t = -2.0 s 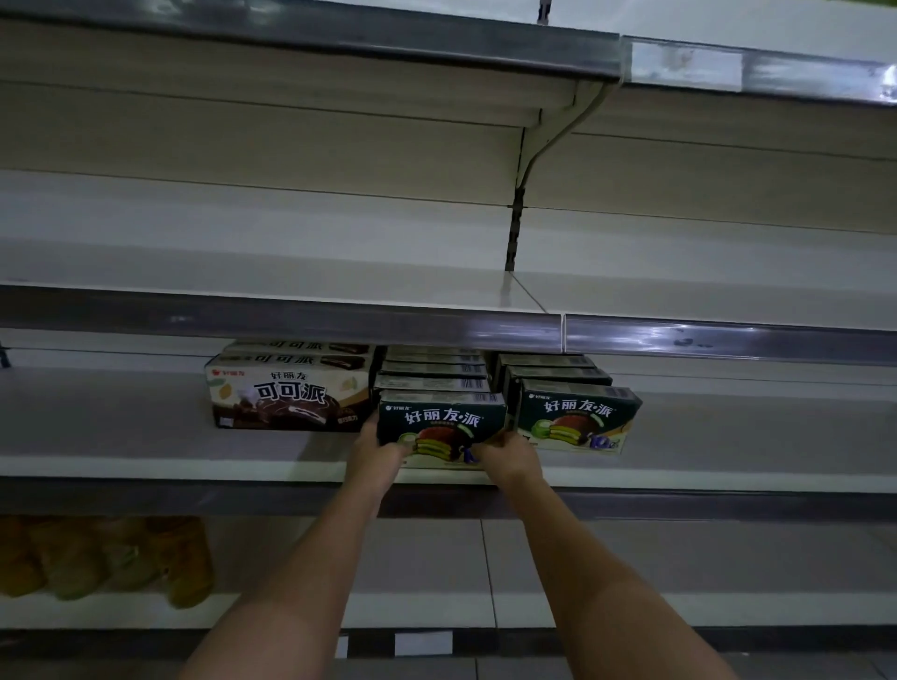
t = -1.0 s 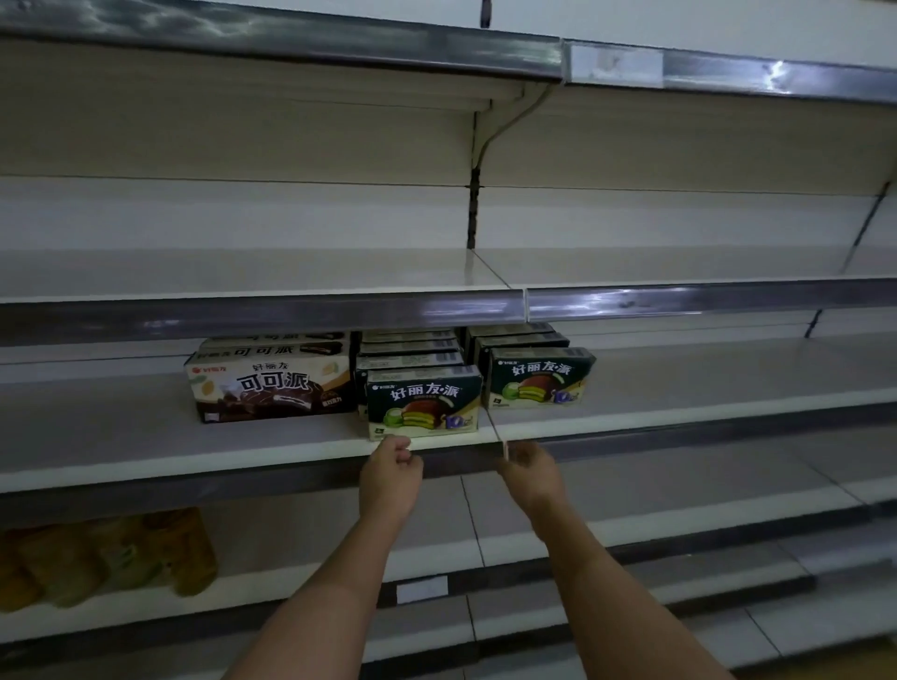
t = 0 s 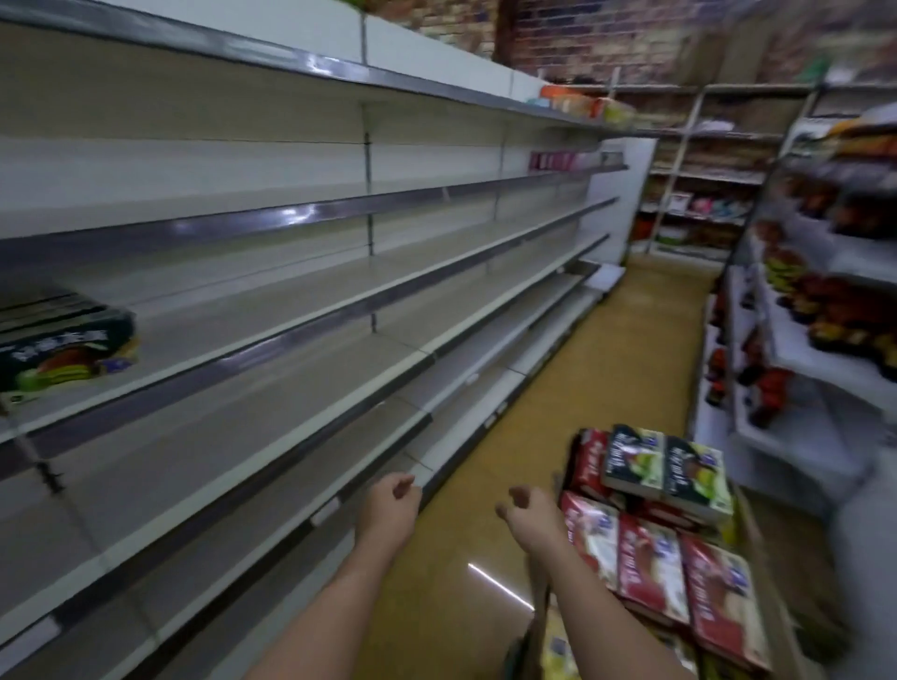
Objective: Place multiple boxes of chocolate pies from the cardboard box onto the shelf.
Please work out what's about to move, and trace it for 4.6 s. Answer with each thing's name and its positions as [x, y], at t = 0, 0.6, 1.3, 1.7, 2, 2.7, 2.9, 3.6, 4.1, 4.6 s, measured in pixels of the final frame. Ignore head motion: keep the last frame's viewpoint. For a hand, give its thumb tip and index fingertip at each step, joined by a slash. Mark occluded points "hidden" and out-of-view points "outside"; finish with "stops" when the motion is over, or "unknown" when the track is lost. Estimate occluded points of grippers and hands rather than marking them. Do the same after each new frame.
green chocolate pie box: [634, 458] [634, 458] [640, 448] [635, 455] [633, 458] [621, 453] [612, 426] [508, 392] [303, 437] [135, 448]
green chocolate pie box: [697, 475] [697, 475] [699, 461] [693, 473] [691, 475] [690, 458] [658, 444] [549, 414] [365, 428] [237, 393]
left hand: [413, 484]/[411, 471] [591, 482]/[581, 477] [635, 462]/[602, 445] [639, 456]/[601, 444] [644, 470]/[602, 446] [611, 444]/[599, 449] [610, 431]/[595, 441] [501, 409]/[499, 425] [290, 447]/[289, 456] [104, 459]/[97, 463]
right hand: [494, 510]/[507, 493] [676, 506]/[689, 500] [691, 475]/[713, 491] [686, 483]/[719, 500] [679, 485]/[711, 503] [711, 459]/[705, 467] [671, 452]/[662, 456] [534, 411]/[528, 426] [381, 436]/[370, 446] [249, 410]/[244, 428]

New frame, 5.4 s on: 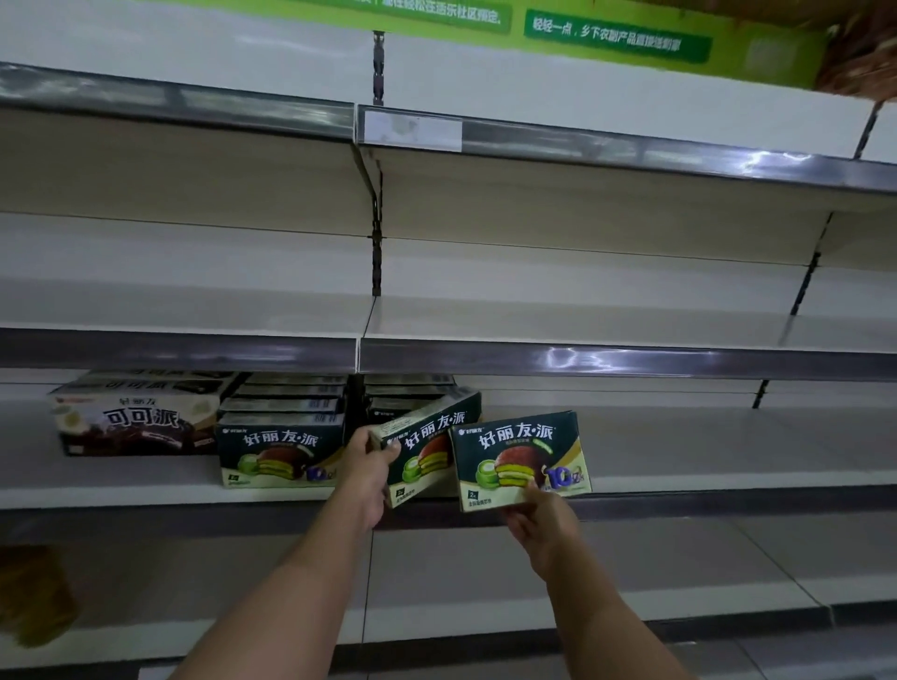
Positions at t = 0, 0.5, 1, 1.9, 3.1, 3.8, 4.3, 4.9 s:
green chocolate pie box: [520, 458] [488, 460] [445, 482] [264, 464] [280, 448] [270, 454] stops
left hand: [396, 445]/[396, 435] [382, 452]/[360, 432] [401, 472]/[390, 467] [219, 460]/[213, 439] [249, 459]/[227, 432] [301, 449]/[290, 462] [387, 457]/[354, 422] [379, 452]/[353, 437]
right hand: [518, 487]/[513, 488] [493, 488]/[493, 479] [449, 514]/[452, 495] [322, 468]/[333, 463] [322, 451]/[333, 442] [417, 447]/[416, 452] [471, 448]/[479, 446] [459, 456]/[461, 432]

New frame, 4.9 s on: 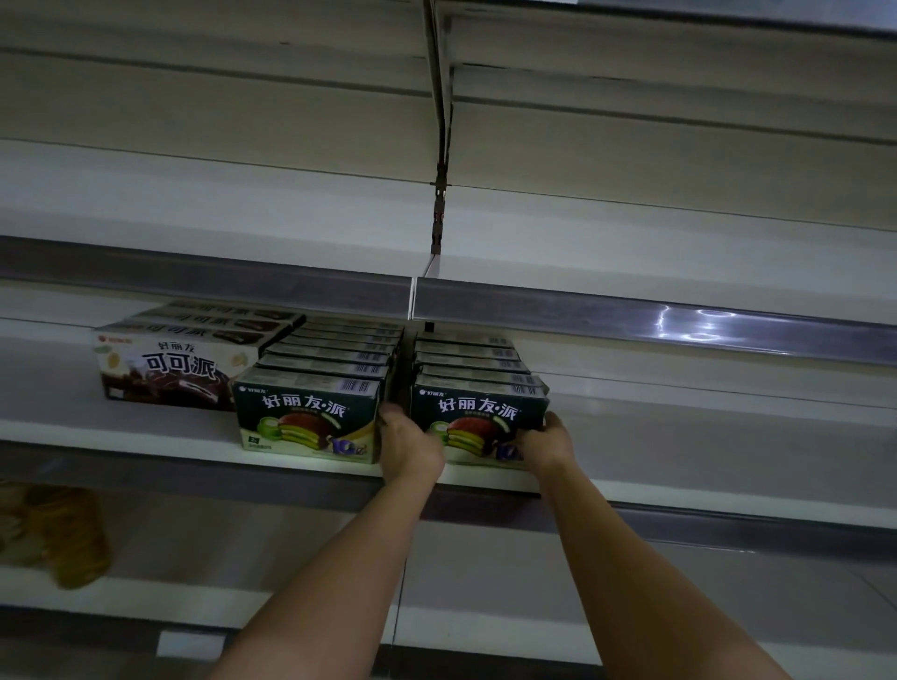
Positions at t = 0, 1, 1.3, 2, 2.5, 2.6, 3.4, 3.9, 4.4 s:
green chocolate pie box: [478, 423] [459, 402] [457, 403] [450, 406] [447, 403] [447, 403] [461, 414] stops
green chocolate pie box: [306, 416] [306, 416] [306, 416] [275, 415] [290, 419] [306, 419] [319, 400] stops
left hand: [428, 428]/[399, 409] [438, 427]/[418, 393] [444, 436]/[440, 408] [375, 427]/[385, 435] [240, 427]/[227, 393] [257, 424]/[246, 394] [423, 430]/[395, 389] [417, 417]/[398, 394] [417, 416]/[393, 395]
right hand: [521, 444]/[525, 417] [508, 420]/[498, 412] [491, 431]/[488, 414] [430, 437]/[425, 419] [335, 434]/[348, 415] [358, 425]/[368, 409] [493, 435]/[510, 412] [482, 434]/[502, 406] [502, 425]/[540, 414]

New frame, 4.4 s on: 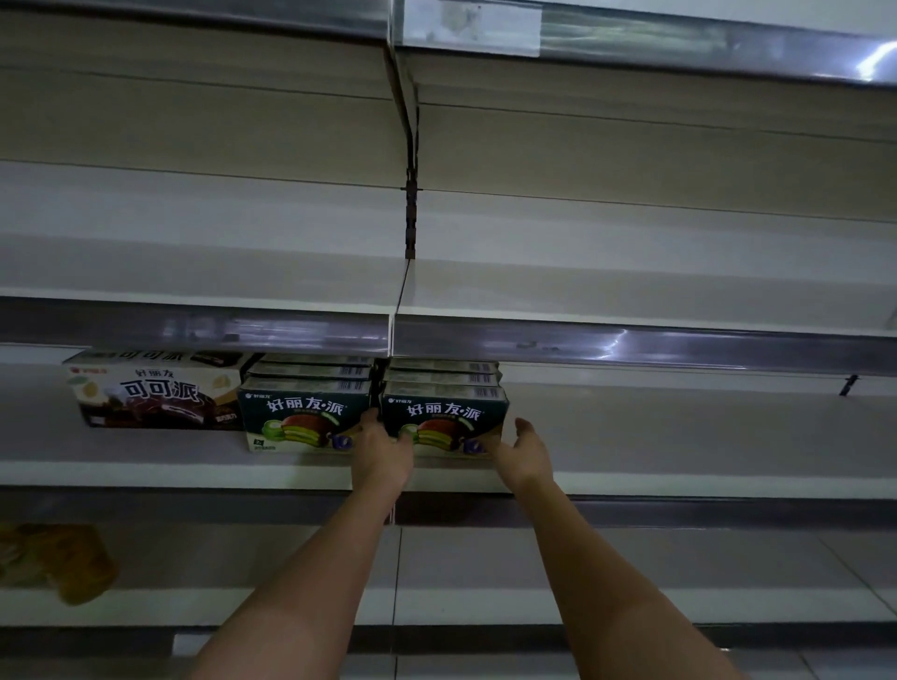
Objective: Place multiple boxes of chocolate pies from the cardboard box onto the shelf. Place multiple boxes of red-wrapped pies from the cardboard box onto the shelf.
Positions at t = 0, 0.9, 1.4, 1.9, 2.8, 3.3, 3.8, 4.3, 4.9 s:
left hand: [402, 429]/[377, 409] [498, 578]/[499, 578] outside unknown
right hand: [483, 433]/[518, 416] [571, 645]/[603, 611] outside unknown

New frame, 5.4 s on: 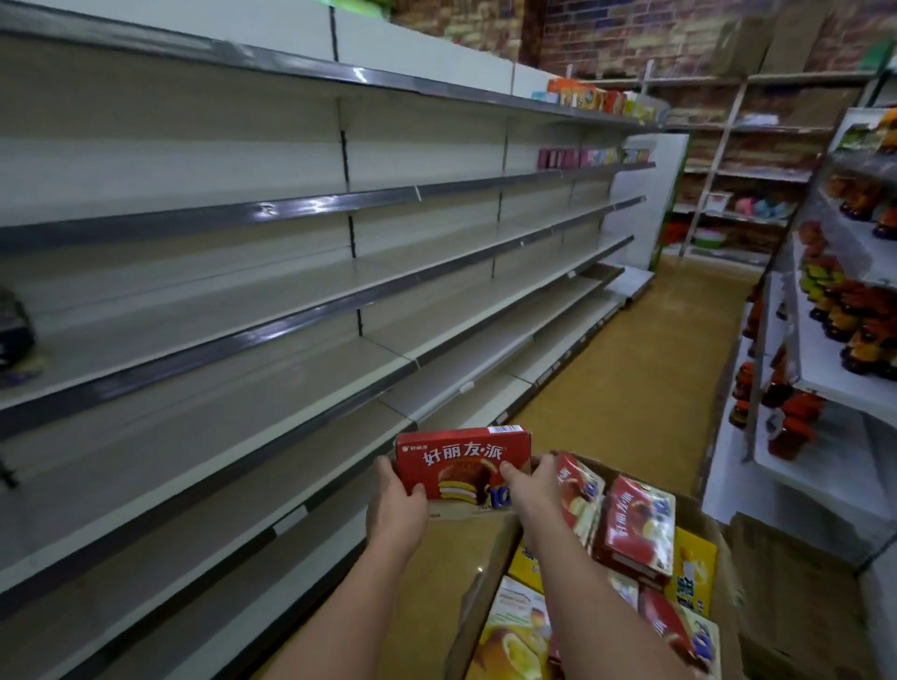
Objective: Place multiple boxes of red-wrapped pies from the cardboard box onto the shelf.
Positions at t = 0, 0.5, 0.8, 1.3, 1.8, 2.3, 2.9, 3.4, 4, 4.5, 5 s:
red pie box: [464, 471] [288, 412] [182, 369] [139, 323] [150, 306] [127, 301] [105, 297] stops
left hand: [421, 482]/[396, 458] [255, 426]/[223, 414] [144, 384]/[116, 373] [117, 345]/[87, 333] [137, 324]/[109, 312] [127, 316]/[96, 312] [109, 315]/[80, 296] [100, 328]/[78, 318] [127, 318]/[119, 318] [157, 321]/[160, 317] [228, 363]/[234, 363]
right hand: [504, 461]/[518, 461] [322, 406]/[342, 391] [219, 369]/[229, 361] [168, 323]/[191, 317] [180, 307]/[192, 300] [156, 295]/[165, 295] [131, 292]/[144, 292] [142, 299]/[159, 291] [183, 311]/[190, 302] [214, 318]/[225, 309] [271, 371]/[294, 359]

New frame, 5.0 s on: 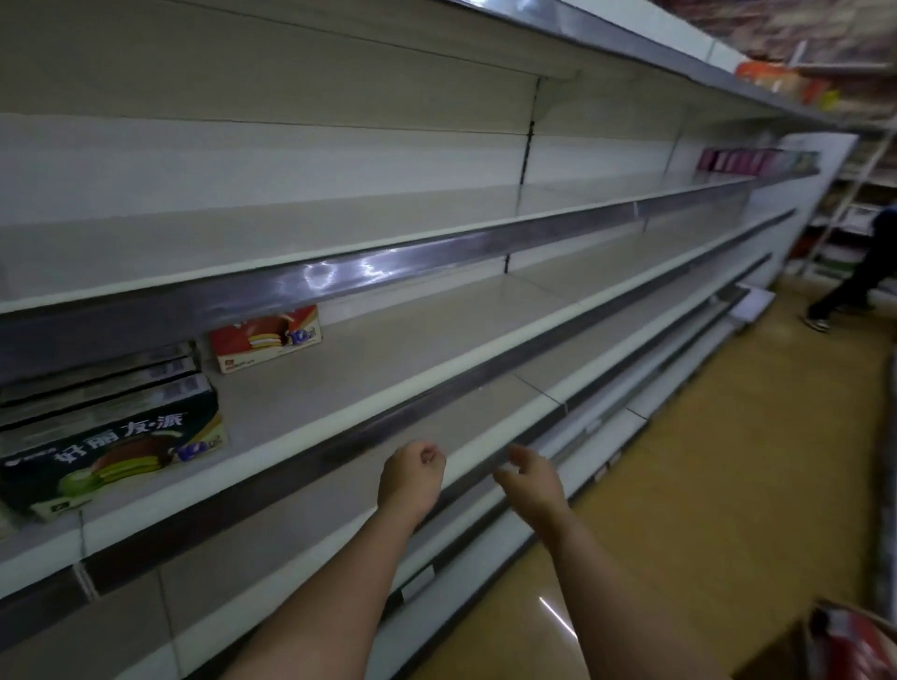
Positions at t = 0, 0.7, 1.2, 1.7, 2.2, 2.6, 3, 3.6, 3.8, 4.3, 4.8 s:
red pie box: hidden outside outside outside outside outside outside outside outside [377, 586] [318, 456]
left hand: [436, 449]/[433, 441] outside/[702, 678] outside outside outside outside outside outside outside [320, 628]/[270, 588] [293, 512]/[255, 461]
right hand: [496, 471]/[512, 444] outside outside outside outside outside outside outside outside/[727, 662] [435, 573]/[452, 554] [361, 453]/[377, 431]

